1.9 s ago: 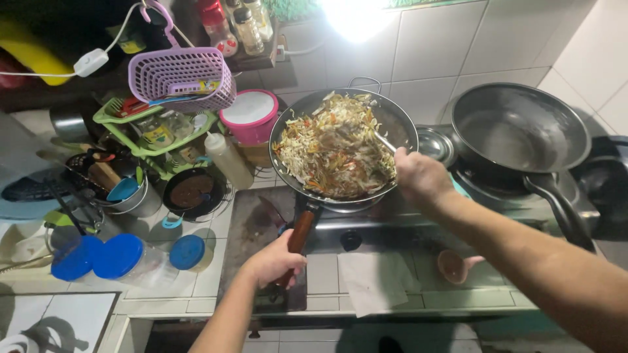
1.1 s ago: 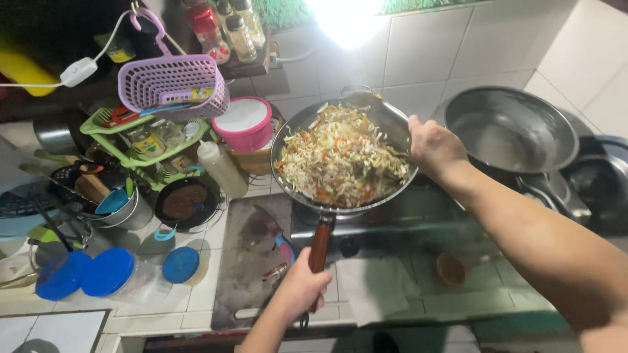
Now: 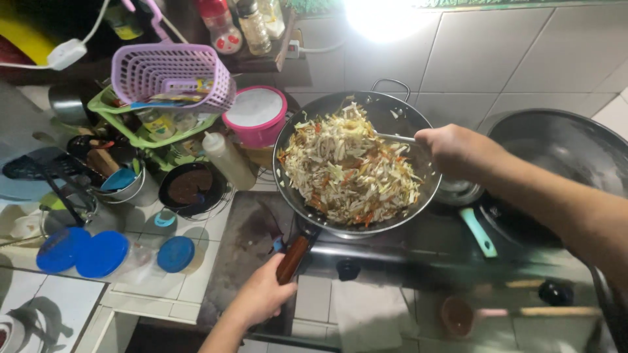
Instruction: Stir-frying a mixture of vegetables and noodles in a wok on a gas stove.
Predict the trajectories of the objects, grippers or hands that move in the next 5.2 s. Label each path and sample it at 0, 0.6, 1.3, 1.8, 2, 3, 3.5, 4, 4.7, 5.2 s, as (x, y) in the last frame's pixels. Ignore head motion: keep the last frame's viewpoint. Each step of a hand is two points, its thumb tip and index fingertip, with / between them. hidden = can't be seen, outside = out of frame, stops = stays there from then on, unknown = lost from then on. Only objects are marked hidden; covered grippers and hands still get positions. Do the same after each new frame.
wok of stir-fry with wooden handle: (356, 163) (348, 170) (345, 171) (348, 178) (347, 171) (359, 168) (359, 172) (362, 162) stops
long metal ladle: (400, 138) (375, 194) (396, 203) (375, 232) (382, 197) (391, 162) (410, 170) (369, 147) (427, 110) (388, 95)
left hand: (296, 287)/(292, 262) (304, 283)/(300, 262) (305, 282)/(301, 263) (299, 294)/(301, 269) (296, 292)/(300, 267) (285, 286)/(285, 263) (275, 288)/(275, 262) (285, 280)/(281, 253) (285, 282)/(281, 257) (274, 275)/(272, 256)
right hand: (436, 153)/(425, 150) (403, 244)/(397, 211) (440, 248)/(438, 232) (416, 273)/(411, 256) (407, 215)/(406, 209) (423, 193)/(420, 181) (465, 190)/(454, 176) (410, 141)/(403, 136) (467, 120)/(453, 119) (407, 105)/(411, 108)

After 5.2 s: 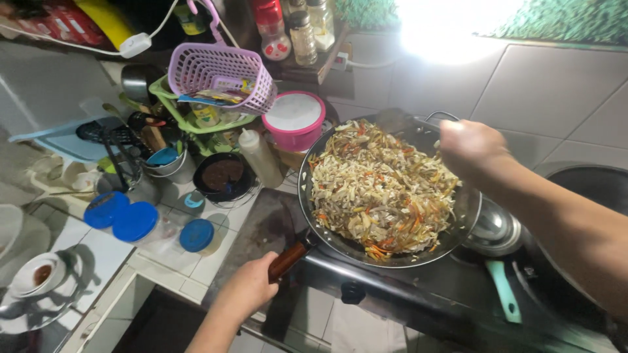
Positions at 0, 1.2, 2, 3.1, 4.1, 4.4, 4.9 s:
wok of stir-fry with wooden handle: (388, 191) (385, 196) (385, 195) (378, 200) (362, 217) (387, 224) (402, 234)
long metal ladle: (428, 126) (414, 171) (437, 212) (431, 175) (458, 274) (489, 297) outside
left hand: (276, 282)/(278, 263) (260, 277)/(264, 257) (263, 279)/(268, 255) (263, 273)/(269, 251) (276, 293)/(274, 267) (279, 294)/(274, 268) (258, 334)/(238, 292)
right hand: (447, 140)/(450, 143) (476, 179)/(470, 192) (527, 258)/(525, 235) (486, 213)/(471, 188) (488, 335)/(494, 322) outside outside

